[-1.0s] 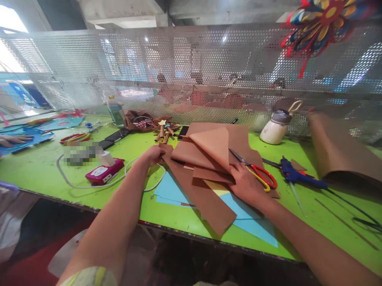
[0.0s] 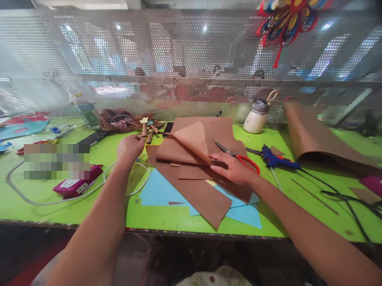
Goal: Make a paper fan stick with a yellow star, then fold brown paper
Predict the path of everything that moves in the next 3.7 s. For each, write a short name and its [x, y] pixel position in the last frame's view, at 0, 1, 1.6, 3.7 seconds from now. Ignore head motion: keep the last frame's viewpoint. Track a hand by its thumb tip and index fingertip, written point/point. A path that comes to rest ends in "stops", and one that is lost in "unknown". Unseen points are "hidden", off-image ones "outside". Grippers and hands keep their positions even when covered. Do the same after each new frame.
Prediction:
large brown paper sheet: [197, 143] [204, 139] [201, 142] [198, 144]
left hand: [147, 141]/[145, 143] [215, 167]/[217, 163] [192, 165]/[196, 163] unknown
right hand: [213, 168]/[209, 158] [208, 173]/[203, 172] [227, 161]/[226, 162] [204, 177]/[207, 164]

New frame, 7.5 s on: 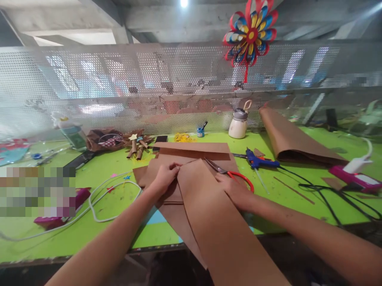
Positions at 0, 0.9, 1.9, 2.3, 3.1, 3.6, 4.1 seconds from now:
long brown paper strip: [220, 226] [216, 210] [212, 216] [221, 219] [239, 244] [214, 199] [195, 181]
red and yellow scissors: [230, 174] [199, 155] [206, 164] [223, 179] stops
left hand: [183, 168]/[184, 167] [182, 176]/[188, 176] [176, 164]/[179, 161] [187, 170]/[188, 160] [191, 169]/[190, 167] [194, 170]/[194, 170] [162, 156]/[159, 159]
right hand: [215, 185]/[212, 188] [211, 164]/[203, 154] [214, 165]/[208, 163] [204, 165]/[204, 159] [205, 165]/[209, 165] [202, 145]/[204, 149] [205, 153]/[201, 164]

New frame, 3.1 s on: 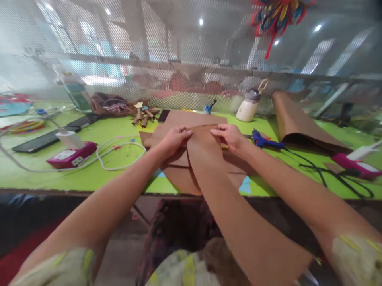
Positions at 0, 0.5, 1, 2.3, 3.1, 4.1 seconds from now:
long brown paper strip: [233, 203] [214, 167] [198, 148] [212, 175] [193, 176] [215, 190]
left hand: [196, 135]/[194, 134] [198, 137]/[198, 137] [168, 120]/[164, 123] [161, 103]/[168, 114] [198, 155]/[203, 131] [204, 139]/[206, 135]
right hand: [210, 134]/[213, 135] [209, 113]/[210, 118] [213, 118]/[206, 132] [198, 141]/[196, 146] [199, 147]/[195, 147] [212, 139]/[209, 134]

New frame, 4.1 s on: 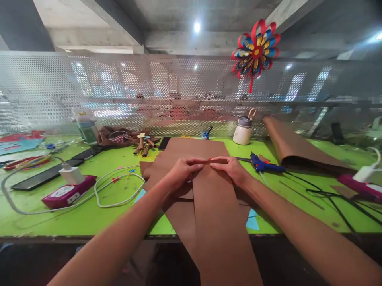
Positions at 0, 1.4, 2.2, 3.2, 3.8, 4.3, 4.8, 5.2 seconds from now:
long brown paper strip: [221, 226] [225, 244] [229, 239] [230, 235] [232, 236] [232, 238] [235, 239] [235, 241]
left hand: [204, 166]/[206, 162] [207, 164]/[208, 167] [210, 169]/[210, 175] [207, 166]/[206, 172] [209, 168]/[209, 175] stops
right hand: [213, 166]/[210, 161] [212, 171]/[209, 166] [212, 169]/[209, 165] [213, 167]/[208, 159] [211, 168]/[210, 166] [209, 169]/[209, 169] stops

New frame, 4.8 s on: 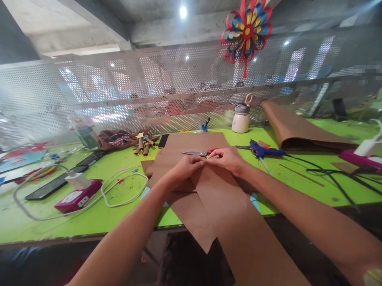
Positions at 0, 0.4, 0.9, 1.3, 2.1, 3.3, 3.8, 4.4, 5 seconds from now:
long brown paper strip: [238, 222] [237, 224] [238, 226] [239, 225] [239, 224] [256, 220] [265, 219] [245, 217] [213, 215]
left hand: [207, 163]/[206, 169] [208, 164]/[208, 168] [209, 163]/[208, 169] [208, 162]/[207, 169] [207, 161]/[205, 166] [203, 163]/[206, 167] [204, 163]/[204, 169] [202, 159]/[202, 164] [200, 157]/[196, 165]
right hand: [207, 162]/[209, 162] [209, 161]/[209, 162] [208, 159]/[210, 162] [208, 158]/[210, 161] [208, 158]/[210, 160] [214, 149]/[213, 154] [216, 149]/[214, 154] [216, 150]/[215, 151] [215, 153]/[213, 153]

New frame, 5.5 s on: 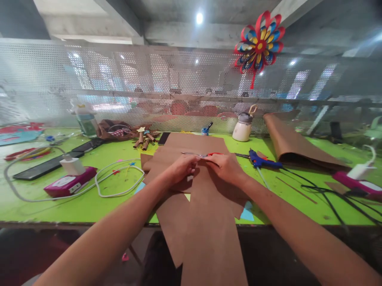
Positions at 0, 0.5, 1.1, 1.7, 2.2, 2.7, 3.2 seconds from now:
long brown paper strip: [212, 226] [205, 229] [211, 230] [215, 229] [218, 228] [229, 226] [218, 228]
left hand: [202, 159]/[198, 165] [206, 162]/[204, 169] [208, 164]/[204, 172] [207, 167]/[206, 173] unknown
right hand: [208, 163]/[201, 159] [210, 163]/[216, 173] [210, 167]/[209, 171] [210, 167]/[207, 170] [208, 166]/[209, 171] [211, 166]/[216, 172] [218, 164]/[221, 166]

